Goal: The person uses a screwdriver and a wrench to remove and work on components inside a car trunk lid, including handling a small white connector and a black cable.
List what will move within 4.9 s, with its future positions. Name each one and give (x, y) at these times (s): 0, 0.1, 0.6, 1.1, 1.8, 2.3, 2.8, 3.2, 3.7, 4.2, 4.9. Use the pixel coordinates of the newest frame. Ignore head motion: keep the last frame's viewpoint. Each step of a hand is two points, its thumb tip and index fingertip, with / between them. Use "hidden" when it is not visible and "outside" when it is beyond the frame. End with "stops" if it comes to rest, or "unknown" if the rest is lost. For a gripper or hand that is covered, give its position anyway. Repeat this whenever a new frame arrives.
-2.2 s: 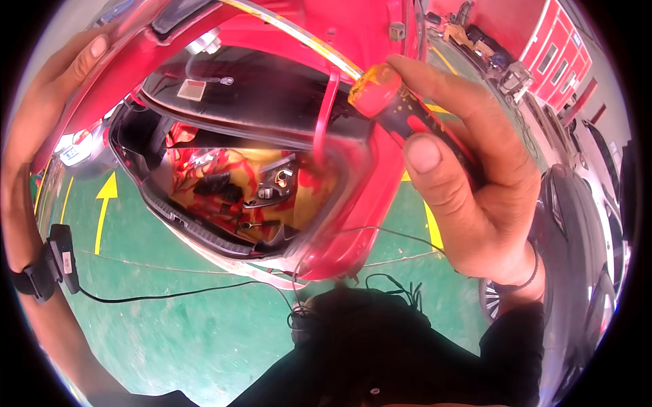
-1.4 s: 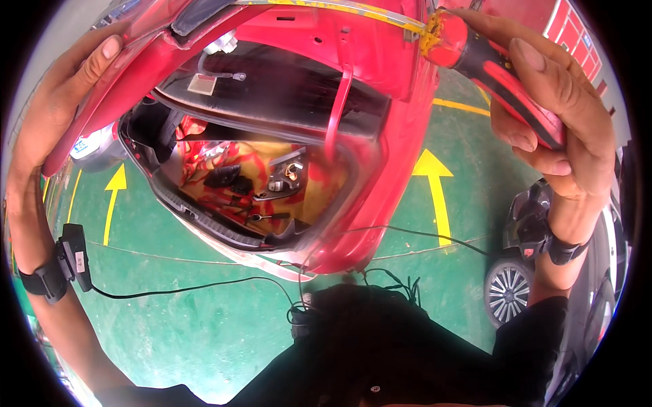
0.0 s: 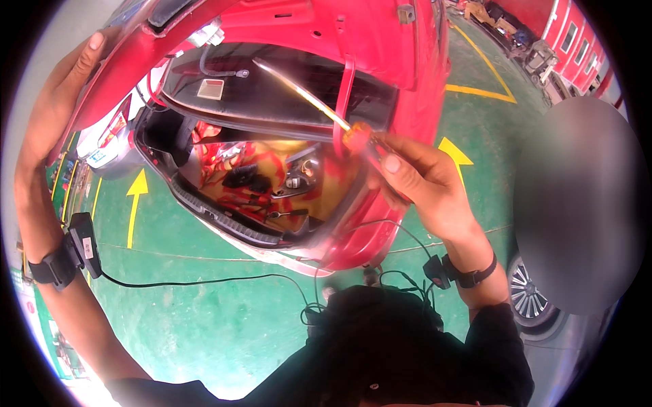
red-handled screwdriver with yellow shaft: (348, 130) (339, 117) (281, 43) (275, 31) (273, 24) (271, 30) (296, 116) (381, 110) (409, 82) (431, 55) (406, 102)
red car trunk lid: (255, 18) (253, 19) (270, 12) (269, 13) outside outside outside outside outside outside outside
left hand: (104, 36)/(122, 38) (99, 31)/(120, 36) (105, 25)/(113, 29) (112, 19)/(124, 10) (120, 27)/(128, 12) (117, 56)/(113, 32) (115, 52)/(117, 26) (115, 49)/(116, 24) (115, 45)/(120, 19) (114, 45)/(125, 22) (109, 48)/(123, 27)
right hand: (389, 156)/(367, 142) (377, 150)/(354, 140) (255, 30)/(242, 33) (242, 10)/(236, 14) (236, 20)/(229, 17) (226, 36)/(226, 37) (296, 128)/(302, 117) (400, 143)/(411, 102) (429, 119)/(441, 91) (457, 98)/(461, 67) (446, 145)/(424, 86)

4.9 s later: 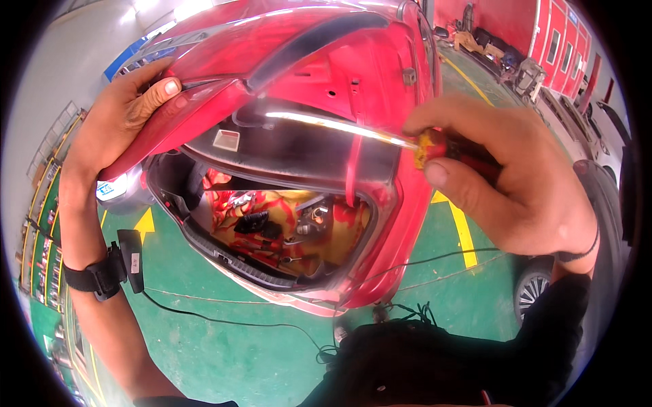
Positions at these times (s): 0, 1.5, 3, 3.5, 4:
red-handled screwdriver with yellow shaft: (418, 148) (403, 131) (427, 133) (409, 217) (407, 260)
red car trunk lid: (273, 59) (280, 53) (279, 80) (266, 74) (254, 68)
left hand: (178, 82)/(178, 65) (182, 74)/(184, 63) (187, 60)/(186, 76) unknown
right hand: (442, 170)/(427, 137) (423, 159)/(406, 124) (442, 152)/(434, 115) (414, 231)/(413, 215) (403, 272)/(407, 264)

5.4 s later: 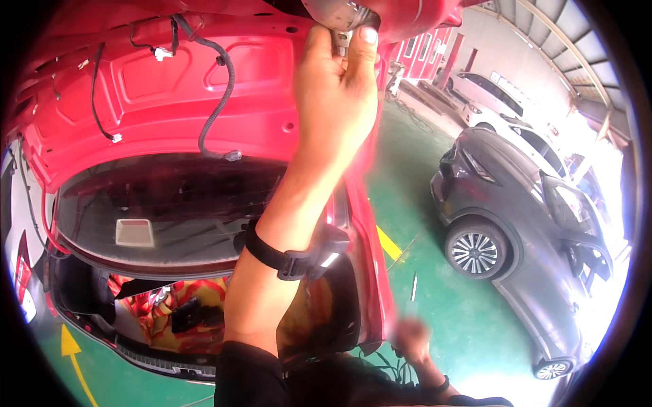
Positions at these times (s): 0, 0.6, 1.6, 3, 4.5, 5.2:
red-handled screwdriver with yellow shaft: (413, 303) (405, 287) (506, 115) (474, 128) (486, 76) (490, 77)
red car trunk lid: (214, 76) (225, 67) (231, 52) (284, 46) (305, 43) (289, 47)
left hand: (369, 30)/(367, 44) (372, 31)/(364, 48) (368, 40)/(362, 43) (298, 36)/(310, 51) (316, 33)/(322, 50) (318, 38)/(326, 50)
right hand: (395, 327)/(400, 331) (390, 310)/(394, 309) (483, 102)/(472, 108) (477, 150)/(472, 124) (497, 88)/(477, 76) (505, 94)/(481, 95)

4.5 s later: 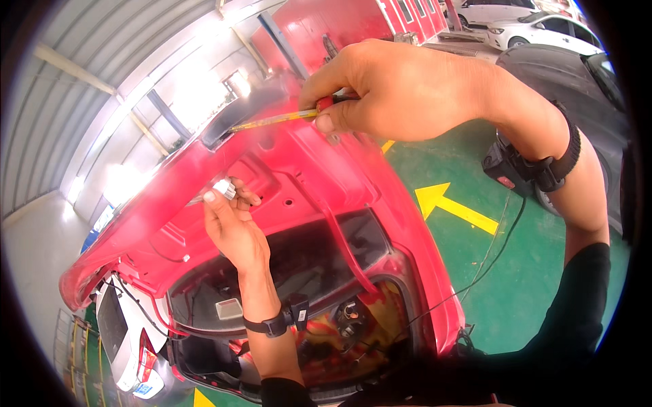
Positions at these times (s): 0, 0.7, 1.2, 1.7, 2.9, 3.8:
red-handled screwdriver with yellow shaft: (318, 110) (312, 114) (299, 124) (309, 110) (290, 101) (301, 110)
red car trunk lid: (209, 198) (203, 209) (205, 205) (204, 206) (206, 187) (204, 184)
left hand: (205, 194)/(229, 181) (210, 193)/(232, 179) (213, 189)/(233, 177) (208, 192)/(230, 179) (200, 206)/(220, 194) (202, 208)/(220, 196)
right hand: (328, 118)/(321, 110) (333, 121)/(332, 133) (317, 148)/(313, 149) (326, 129)/(332, 128) (316, 110)/(331, 86) (321, 118)/(332, 98)

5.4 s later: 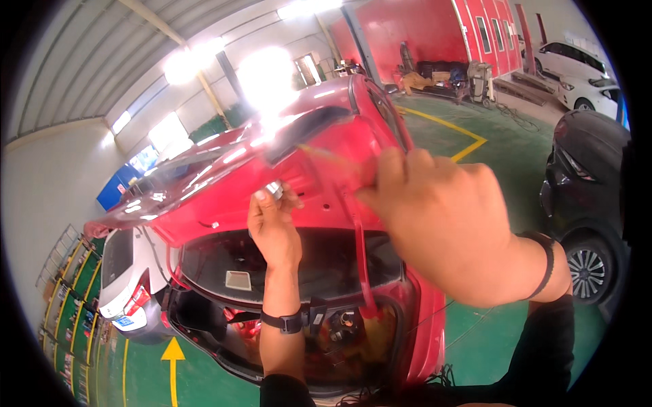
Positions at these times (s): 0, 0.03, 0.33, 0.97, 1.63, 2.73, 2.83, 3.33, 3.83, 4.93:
red-handled screwdriver with yellow shaft: (357, 169) (362, 169) (430, 260) (446, 350) (440, 337) (435, 339) (432, 338) (428, 336) (430, 339) (465, 297)
red car trunk lid: (244, 188) (246, 185) (246, 175) (279, 160) (296, 147) (296, 149) (296, 149) (296, 146) (295, 146) (252, 163)
left hand: (256, 191)/(276, 185) (257, 190)/(277, 184) (267, 175)/(285, 171) (288, 175)/(297, 172) (282, 176)/(296, 169) (275, 183)/(308, 191) (277, 180)/(308, 188) (287, 180)/(311, 183) (293, 187)/(307, 184) (279, 183)/(293, 175)
right hand: (382, 199)/(405, 187) (386, 201)/(410, 190) (434, 282)/(450, 273) (441, 358)/(448, 358) (434, 344)/(441, 343) (428, 345)/(435, 343) (425, 344)/(433, 342) (420, 343)/(428, 341) (421, 346)/(428, 344) (433, 295)/(443, 306)

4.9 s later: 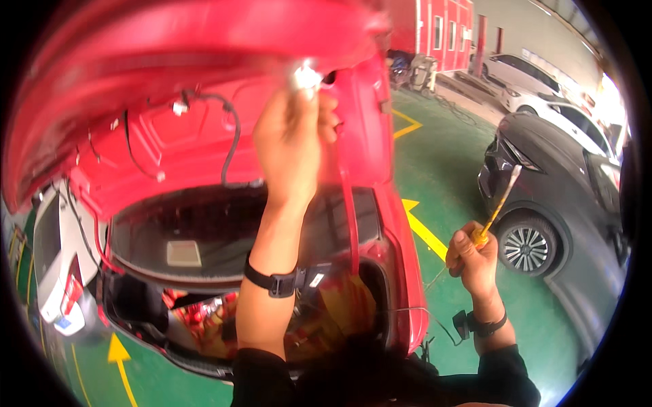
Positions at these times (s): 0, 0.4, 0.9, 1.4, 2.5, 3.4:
red-handled screwdriver with yellow shaft: (484, 232) (451, 251) (392, 266) (377, 283) (302, 347) hidden
red car trunk lid: (214, 102) (216, 113) (223, 114) (216, 126) (327, 140) (327, 140)
small metal wrench: hidden (300, 334) (300, 334) hidden hidden (276, 349)
left hand: (308, 90)/(318, 88) (317, 83)/(326, 90) (326, 88)/(335, 93) (324, 80)/(333, 94) (274, 406)/(280, 406) (243, 398)/(237, 394)
right hand: (455, 234)/(458, 247) (425, 260)/(433, 268) (389, 280)/(392, 275) (374, 296)/(378, 290) (308, 348)/(306, 342) (289, 355)/(292, 357)

